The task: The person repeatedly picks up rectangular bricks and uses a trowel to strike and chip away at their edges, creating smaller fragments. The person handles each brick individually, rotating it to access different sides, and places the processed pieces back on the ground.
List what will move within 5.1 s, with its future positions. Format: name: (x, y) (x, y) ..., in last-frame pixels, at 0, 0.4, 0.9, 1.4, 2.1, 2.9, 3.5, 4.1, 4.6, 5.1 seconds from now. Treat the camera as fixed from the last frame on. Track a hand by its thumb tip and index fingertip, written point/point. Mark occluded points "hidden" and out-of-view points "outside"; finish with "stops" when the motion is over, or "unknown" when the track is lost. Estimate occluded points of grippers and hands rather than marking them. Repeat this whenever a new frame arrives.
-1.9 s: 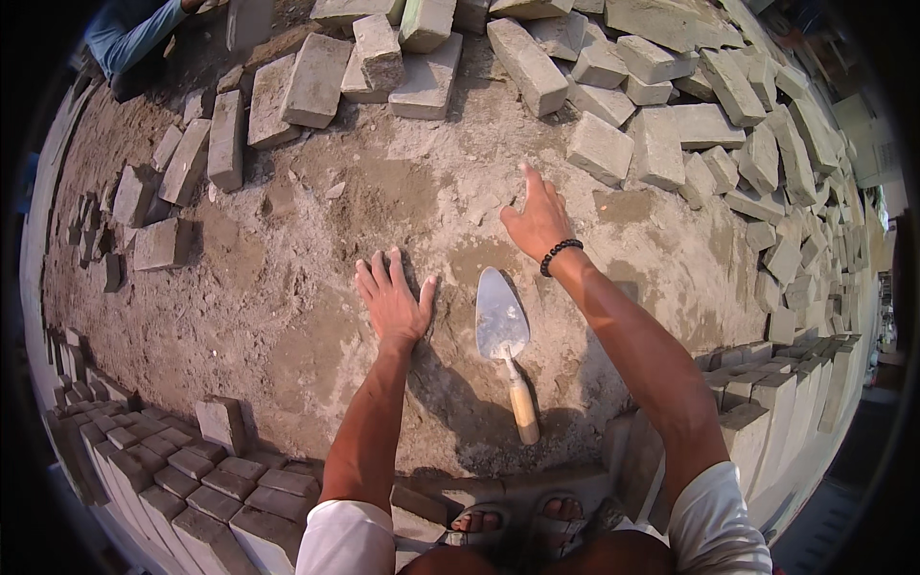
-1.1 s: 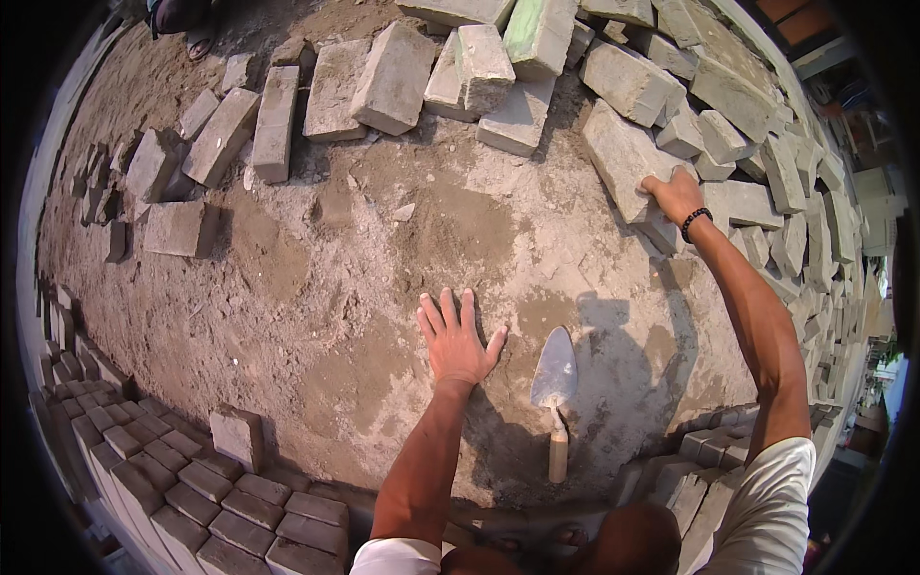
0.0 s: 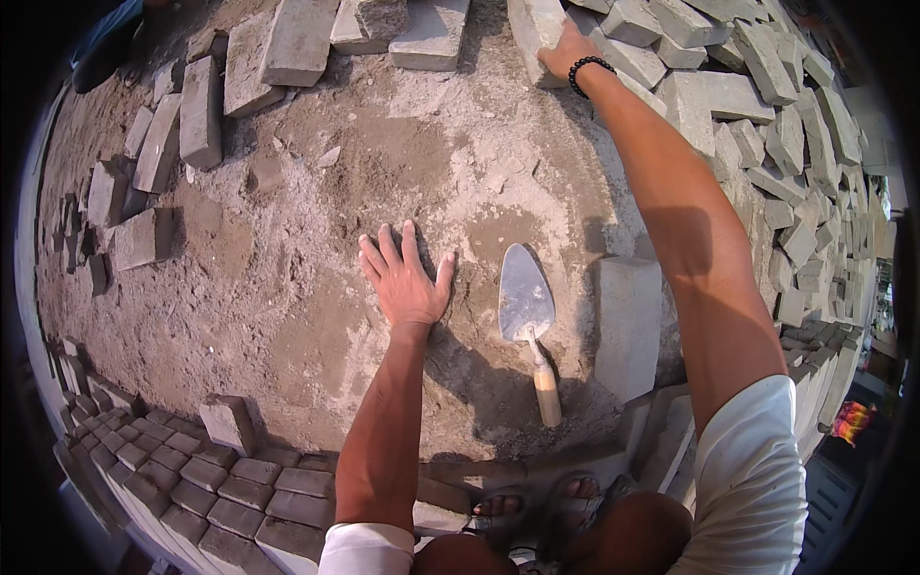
long gray brick: (538, 34) (568, 127) (566, 201) (578, 276) stops
whole brick with green face: (438, 4) (438, 4) (438, 4) (438, 4) outside (511, 321) (458, 374) (475, 388) stops
broken half brick with green paint: (379, 16) (379, 16) (379, 16) (379, 16) (379, 16) (379, 16) (379, 16) (379, 16) (366, 9) (388, 99)
left hand: (449, 255)/(407, 222) (443, 257)/(401, 225) (445, 257)/(403, 225) (448, 260)/(404, 229) (458, 263)/(414, 231) (419, 251)/(392, 220) (389, 255)/(356, 228) (374, 264)/(326, 252) (384, 264)/(335, 251) (383, 264)/(332, 252)
right hand: (528, 53)/(564, 21) (592, 163)/(606, 103) (602, 267)/(606, 191) (583, 202)/(578, 141) outside (562, 308)/(557, 303) (505, 415)/(517, 393) (435, 124)/(458, 87) outside (396, 71)/(421, 42)

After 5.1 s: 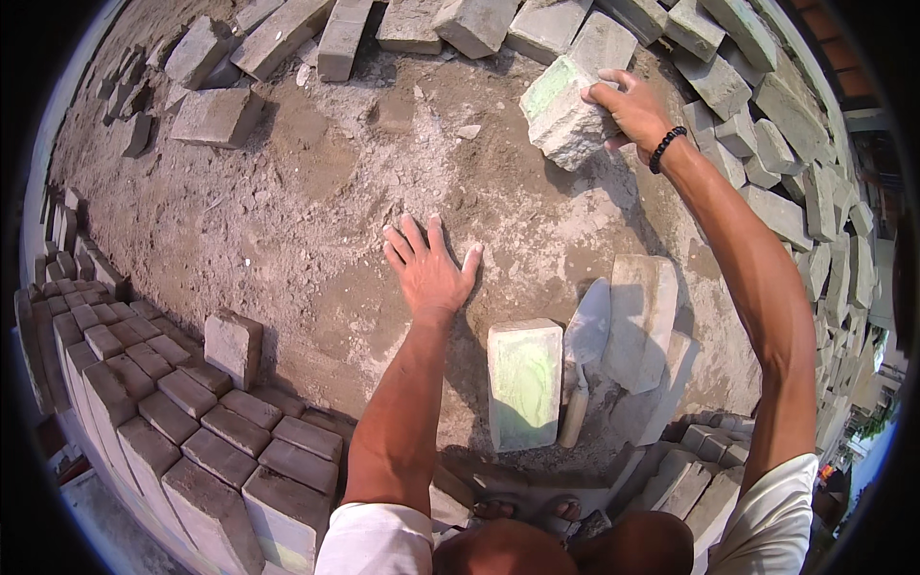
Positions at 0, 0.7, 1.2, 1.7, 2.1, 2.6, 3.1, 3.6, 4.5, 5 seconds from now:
steel trowel with wooden handle: (584, 351) (584, 351) (584, 351) (573, 333) (578, 333) (628, 317) (573, 367) (613, 344) (651, 335) (581, 362)
broken half brick with green paint: (569, 112) (591, 383) (559, 446) (554, 393) (557, 366) (552, 350) stops
left hand: (473, 248)/(428, 217) (464, 348)/(528, 251) (494, 472)/(543, 367) (531, 401)/(569, 314) (533, 379)/(548, 296) (534, 373)/(518, 288) (538, 370)/(532, 293) stops
right hand: (583, 93)/(598, 78) (612, 364)/(602, 299) (607, 390)/(568, 336) (566, 399)/(570, 386) (574, 396)/(588, 379) (581, 430)/(605, 402) (556, 446)/(581, 416) (572, 458)/(593, 426) (581, 468)/(603, 431) (564, 452)/(578, 425)

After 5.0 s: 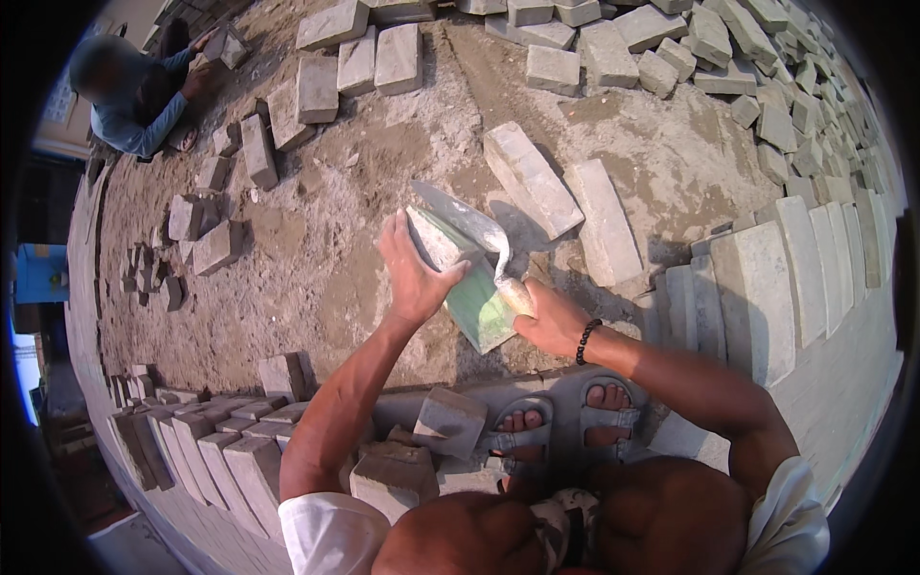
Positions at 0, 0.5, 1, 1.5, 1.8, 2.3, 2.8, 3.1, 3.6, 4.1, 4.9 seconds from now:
steel trowel with wooden handle: (482, 239) (468, 181) (491, 185) (467, 220) (471, 231) (458, 177) (481, 219) (515, 173) (471, 236) (467, 179) (452, 166)
right hand: (513, 315)/(523, 290) (504, 299)/(518, 275) (512, 305)/(519, 277) (508, 303)/(520, 278) (506, 306)/(513, 278) (499, 298)/(509, 269) (515, 308)/(520, 280) (510, 299)/(519, 269) (509, 306)/(518, 285) (506, 295)/(518, 268) (497, 286)/(504, 260)

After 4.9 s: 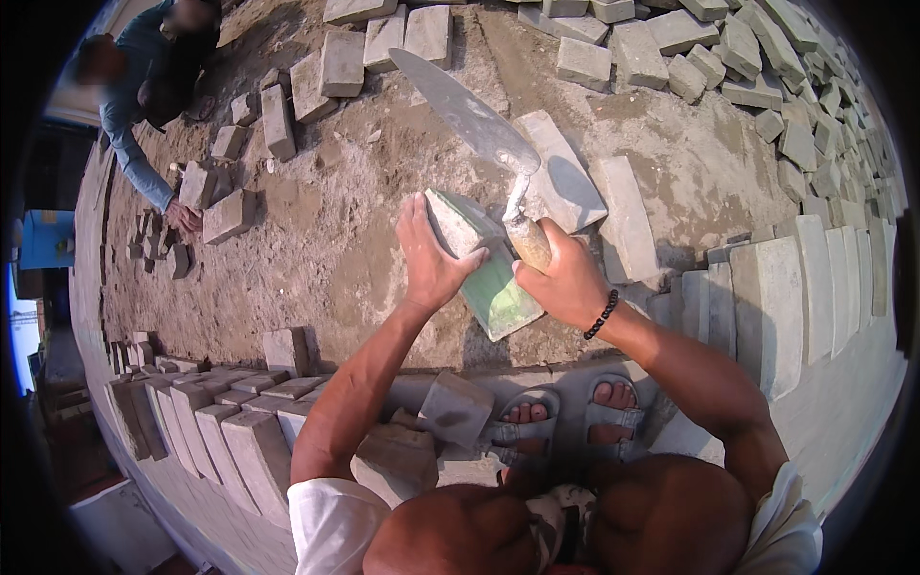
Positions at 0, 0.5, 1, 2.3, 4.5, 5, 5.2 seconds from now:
steel trowel with wooden handle: (492, 145) (506, 189) (482, 174) (487, 186) (466, 168) (479, 189) (464, 149)
broken half brick with green paint: (463, 226) (470, 229) (460, 228) hidden (448, 245) (457, 237) (454, 240)

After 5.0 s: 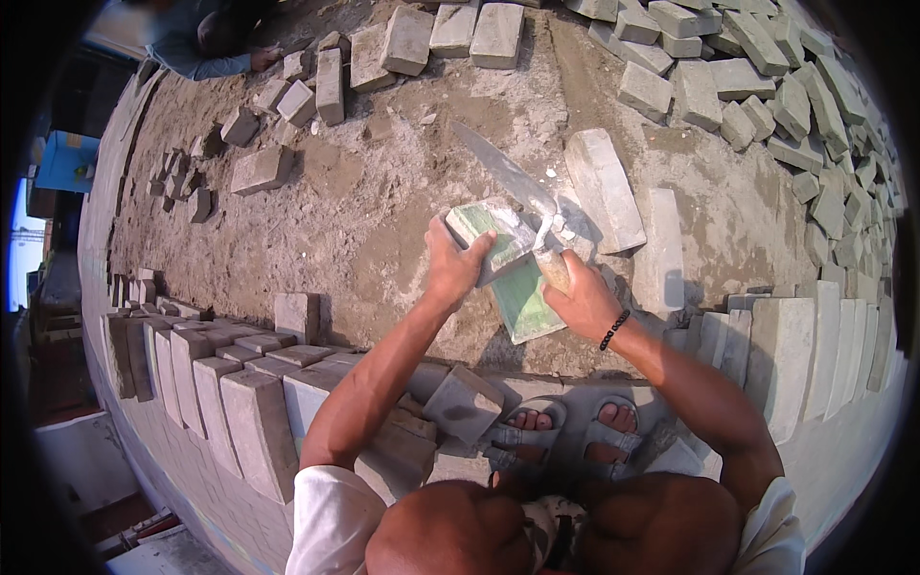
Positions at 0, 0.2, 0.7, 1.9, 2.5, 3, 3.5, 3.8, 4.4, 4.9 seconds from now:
steel trowel with wooden handle: (523, 194) (517, 153) (518, 211) (540, 156) (516, 153) (516, 210) (530, 176) (527, 175) (550, 224) (577, 177)
broken half brick with green paint: (490, 237) (486, 239) (493, 237) (489, 237) (490, 236) (493, 232) (491, 234) (492, 234) (488, 239) (534, 270)
left hand: (489, 233)/(455, 220) (486, 234)/(451, 218) (494, 231)/(459, 218) (492, 236)/(454, 217) (498, 237)/(451, 209) (505, 232)/(459, 205) (500, 233)/(457, 207) (497, 234)/(455, 206) (480, 226)/(455, 214) (517, 305)/(500, 247)
right hand: (545, 283)/(558, 260) (539, 280)/(555, 256) (544, 282)/(559, 263) (540, 282)/(554, 258) (543, 279)/(556, 254) (546, 295)/(557, 276) (549, 287)/(561, 266) (553, 282)/(565, 261) (563, 298)/(578, 281) (589, 275)/(599, 248)

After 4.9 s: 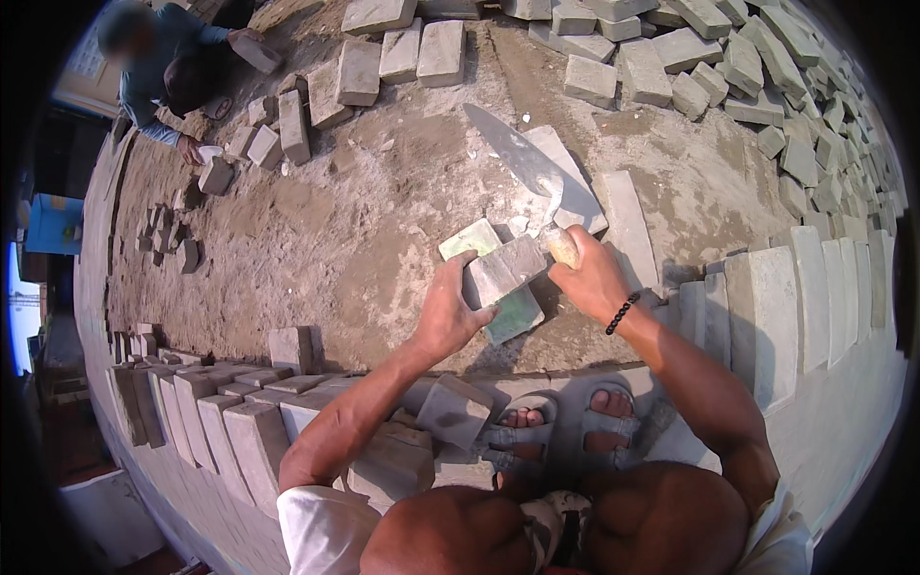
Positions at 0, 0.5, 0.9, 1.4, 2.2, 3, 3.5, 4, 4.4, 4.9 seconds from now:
steel trowel with wooden handle: (532, 174) (527, 278) (528, 277) (524, 270) (536, 288) (569, 272) (539, 284) (551, 285) (577, 264) (540, 292)
broken half brick with green paint: (505, 270) (496, 265) (504, 267) (499, 261) (485, 285) (453, 291) (456, 288) (468, 290) (482, 285) (484, 291)
left hand: (493, 306)/(469, 253) (492, 313)/(468, 273) (501, 313)/(475, 266) (501, 303)/(472, 260) (481, 328)/(456, 280) (444, 286)/(443, 278) (411, 275)/(453, 274) (426, 275)/(471, 278) (451, 268)/(485, 273) (449, 270)/(497, 281)
right hand: (557, 266)/(565, 239) (582, 352)/(589, 321) (585, 357)/(593, 323) (577, 354)/(585, 328) (591, 365)/(598, 334) (587, 357)/(600, 332) (564, 362)/(573, 332) (576, 360)/(584, 330) (588, 352)/(599, 320) (582, 347)/(592, 323)

